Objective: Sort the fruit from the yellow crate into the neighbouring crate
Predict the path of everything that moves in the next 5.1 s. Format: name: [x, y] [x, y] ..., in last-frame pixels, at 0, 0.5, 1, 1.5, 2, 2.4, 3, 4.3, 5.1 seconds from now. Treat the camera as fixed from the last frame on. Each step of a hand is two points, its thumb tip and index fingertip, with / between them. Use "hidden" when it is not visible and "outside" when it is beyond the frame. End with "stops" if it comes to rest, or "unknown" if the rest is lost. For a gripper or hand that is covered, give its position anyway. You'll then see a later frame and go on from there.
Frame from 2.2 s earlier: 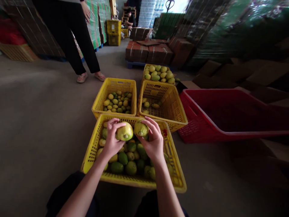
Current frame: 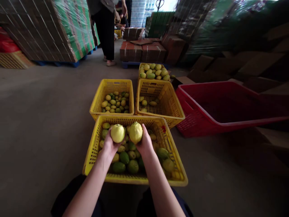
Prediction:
smooth yellow-green lemon: [117, 133] [119, 132] [117, 131] [118, 132] [115, 131] [114, 136] [113, 139] [127, 134] [131, 133]
wrinkled yellow lemon: [135, 133] [137, 133] [137, 134] [140, 134] [140, 134] [136, 130] [116, 125] [115, 131] [114, 130]
left hand: [113, 127]/[116, 124] [114, 126]/[119, 126] [112, 123]/[121, 126] [115, 127]/[122, 123] [111, 127]/[119, 123] [111, 129]/[118, 123] [111, 124]/[116, 122] [110, 123]/[117, 129] [108, 123]/[116, 124]
right hand: [140, 123]/[136, 125] [140, 125]/[138, 126] [139, 123]/[136, 126] [143, 127]/[140, 126] [142, 126]/[138, 126] [140, 122]/[136, 123] [109, 148]/[111, 129] [128, 123]/[126, 130] [137, 122]/[130, 126]

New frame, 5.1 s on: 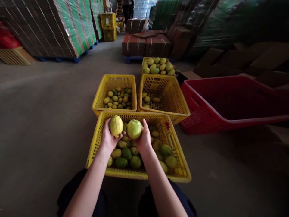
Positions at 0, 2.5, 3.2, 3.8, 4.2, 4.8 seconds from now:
smooth yellow-green lemon: [134, 129] hidden [164, 109] stops
large round green lemon: hidden hidden hidden [185, 136] [177, 132] [153, 132]
small pale yellow lemon: hidden hidden hidden hidden [121, 134] [114, 125]
left hand: [111, 119]/[119, 121] [108, 153]/[109, 152] [110, 154]/[111, 153] [122, 130]/[120, 130] [126, 137]/[124, 130] [111, 117]/[116, 115]
right hand: [141, 119]/[134, 122] [161, 130]/[164, 128] [160, 127]/[159, 127] [193, 124]/[186, 121] [182, 123]/[175, 121] [159, 120]/[150, 120]

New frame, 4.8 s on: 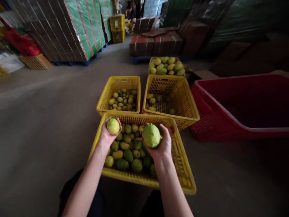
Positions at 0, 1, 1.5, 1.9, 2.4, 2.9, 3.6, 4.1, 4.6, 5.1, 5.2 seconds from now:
large round green lemon: [152, 136] [131, 137] [130, 131] [133, 130] [137, 129] [134, 131] [136, 133] [132, 137] [130, 140] [130, 131] [131, 132]
small pale yellow lemon: [113, 126] [117, 133] [119, 129] [117, 128] [115, 125] [118, 125] [117, 130] [119, 135] [116, 137] [119, 128] [119, 128]
left hand: [111, 118]/[115, 116] [112, 120]/[121, 125] [116, 124]/[120, 121] [114, 122]/[116, 120] [110, 120]/[115, 118] [114, 122]/[119, 120] [115, 123]/[117, 121] [116, 123]/[125, 131] [115, 123]/[125, 133] [118, 121]/[121, 117] [117, 121]/[120, 118]
right hand: [158, 124]/[149, 123] [137, 126]/[129, 126] [134, 124]/[127, 129] unknown

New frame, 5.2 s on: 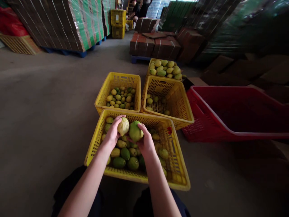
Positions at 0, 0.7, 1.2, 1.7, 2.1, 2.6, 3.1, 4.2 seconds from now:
large round green lemon: [136, 131] [140, 130] [139, 129] [141, 130] [142, 131] [145, 130] [151, 132] [162, 105]
small pale yellow lemon: [123, 126] [126, 126] [124, 124] [122, 124] [123, 125] [124, 126] [125, 111] hidden
left hand: [121, 119]/[124, 116] [123, 119]/[127, 117] [119, 117]/[125, 118] [118, 116]/[125, 118] [119, 118]/[127, 118] [122, 120]/[129, 118] [114, 114]/[120, 113] [114, 144]/[113, 133]
right hand: [138, 123]/[136, 123] [144, 121]/[141, 123] [146, 123]/[143, 123] [146, 121]/[143, 123] [148, 122]/[143, 123] [148, 127]/[144, 122] [156, 131]/[152, 125] [164, 113]/[161, 112]

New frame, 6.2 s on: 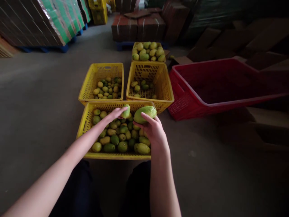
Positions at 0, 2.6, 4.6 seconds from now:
oval yellow-green lemon: [126, 111] [107, 114] [102, 115]
large oblong green lemon: [145, 115] [119, 115] hidden
left hand: [123, 103]/[126, 108] [104, 107]/[108, 110] [98, 106]/[101, 108]
right hand: [140, 112]/[143, 111] [118, 109]/[119, 111] unknown

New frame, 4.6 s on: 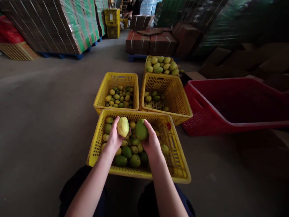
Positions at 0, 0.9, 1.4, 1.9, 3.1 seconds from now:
large oblong green lemon: hidden [141, 135] [141, 135] [142, 133] [149, 120]
left hand: [119, 117]/[122, 119] [119, 122]/[123, 121] [119, 119]/[125, 119] [125, 121]/[126, 119] [131, 128]/[119, 116]

